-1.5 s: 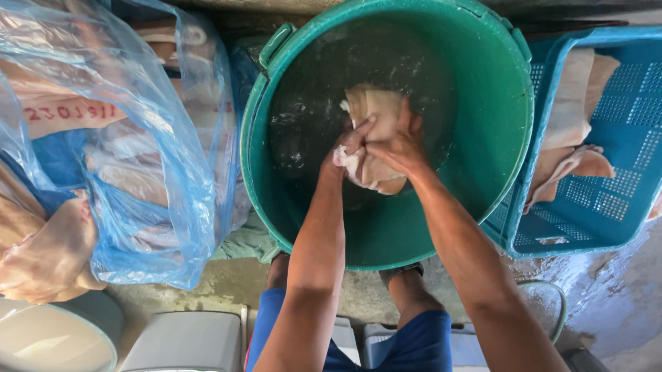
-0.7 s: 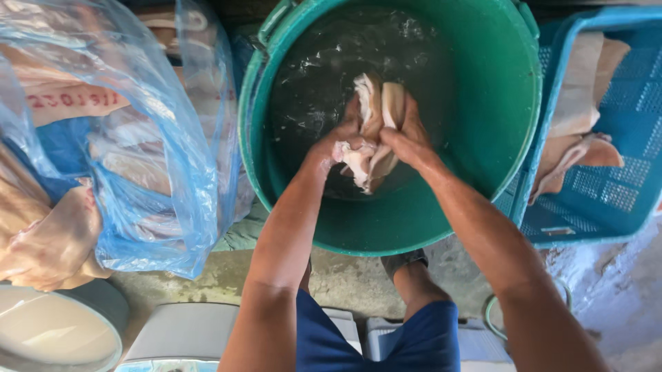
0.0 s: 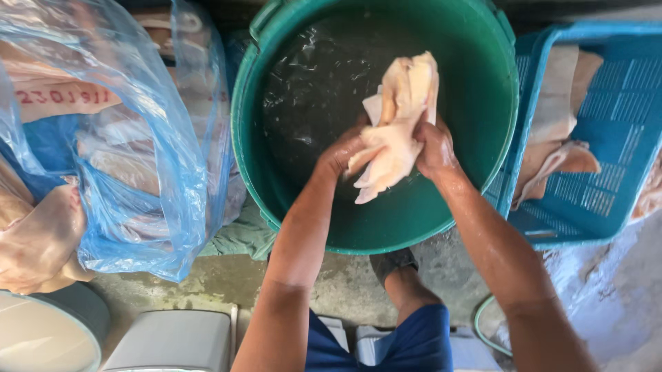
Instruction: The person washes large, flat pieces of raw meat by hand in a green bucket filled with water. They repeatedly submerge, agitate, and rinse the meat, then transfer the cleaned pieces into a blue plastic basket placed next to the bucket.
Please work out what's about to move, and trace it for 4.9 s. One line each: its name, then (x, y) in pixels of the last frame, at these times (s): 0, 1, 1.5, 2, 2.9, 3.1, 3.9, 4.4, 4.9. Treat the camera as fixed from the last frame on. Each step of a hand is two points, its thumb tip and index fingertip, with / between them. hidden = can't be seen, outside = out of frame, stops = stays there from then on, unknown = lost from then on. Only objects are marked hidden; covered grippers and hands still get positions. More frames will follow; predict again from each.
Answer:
pale pork skin piece: (405, 109) (361, 96) (372, 111) (383, 150) (372, 201) (400, 194) (373, 108) (368, 95) (348, 110)
pale pinkish pork skin slab: (387, 147) (340, 98) (355, 104) (372, 134) (389, 150) (376, 134) (371, 172) stops
left hand: (384, 128)/(378, 106) (347, 108)/(336, 96) (357, 113)/(335, 95) (362, 129)/(350, 120) (371, 136)/(352, 120) (356, 133)/(332, 121) (354, 117)/(351, 89) (359, 112)/(349, 84) (352, 94)/(357, 113)
right hand: (413, 129)/(410, 100) (353, 98)/(385, 69) (361, 78)/(376, 56) (386, 135)/(387, 116) (370, 212)/(366, 198) (410, 188)/(409, 172) (377, 126)/(371, 87) (370, 104)/(367, 82) (358, 110)/(361, 89)

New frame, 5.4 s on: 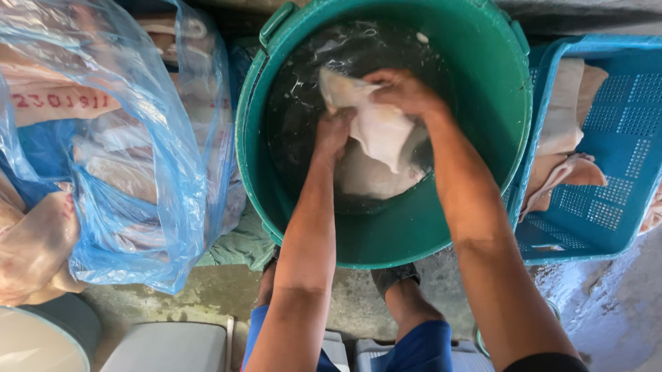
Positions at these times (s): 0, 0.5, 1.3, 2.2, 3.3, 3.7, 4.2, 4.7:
pale pork skin piece: (367, 116) (334, 99) (338, 151) (369, 169) (338, 141) (344, 141) (344, 141) (390, 114)
pale pinkish pork skin slab: (379, 172) (374, 166) (376, 184) (387, 192) (377, 177) (393, 166) (383, 158) (389, 152)
left hand: (351, 106)/(354, 104) (321, 97)/(317, 95) (340, 137)/(343, 139) (359, 147)/(356, 153) (339, 136)/(347, 147) (385, 151)/(373, 150) (371, 138)/(363, 138) (366, 121)/(358, 113)
right hand: (369, 97)/(363, 82) (372, 134)/(377, 120) (387, 153)/(394, 144) (378, 157)/(381, 153) (392, 153)/(392, 137) (401, 153)/(395, 146) (405, 120)/(397, 121) (416, 121)/(404, 102)

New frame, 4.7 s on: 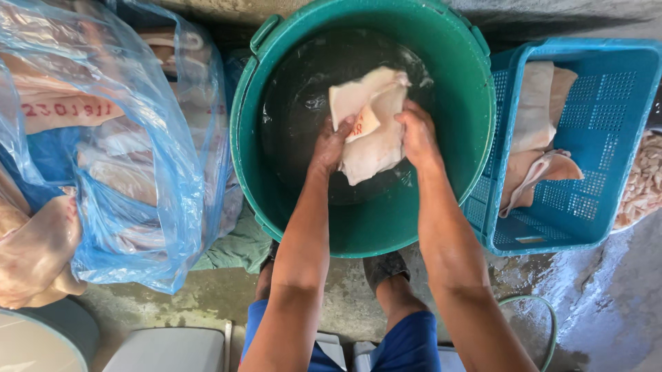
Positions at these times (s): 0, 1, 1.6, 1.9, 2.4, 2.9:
pale pork skin piece: (362, 98) (386, 124) (407, 149) (399, 185) (365, 134) (338, 117)
pale pinkish pork skin slab: (373, 145) (404, 162) (401, 183) (401, 157) (366, 166) (366, 162)
left hand: (353, 118)/(347, 112) (374, 132)/(373, 126) (383, 143)/(382, 137) (376, 146)/(375, 144) (343, 133)/(347, 137) (334, 128)/(339, 128)
right hand: (400, 117)/(389, 100) (412, 132)/(413, 117) (406, 143)/(413, 134) (396, 172)/(392, 152) (372, 114)/(370, 111) (374, 107)/(372, 105)

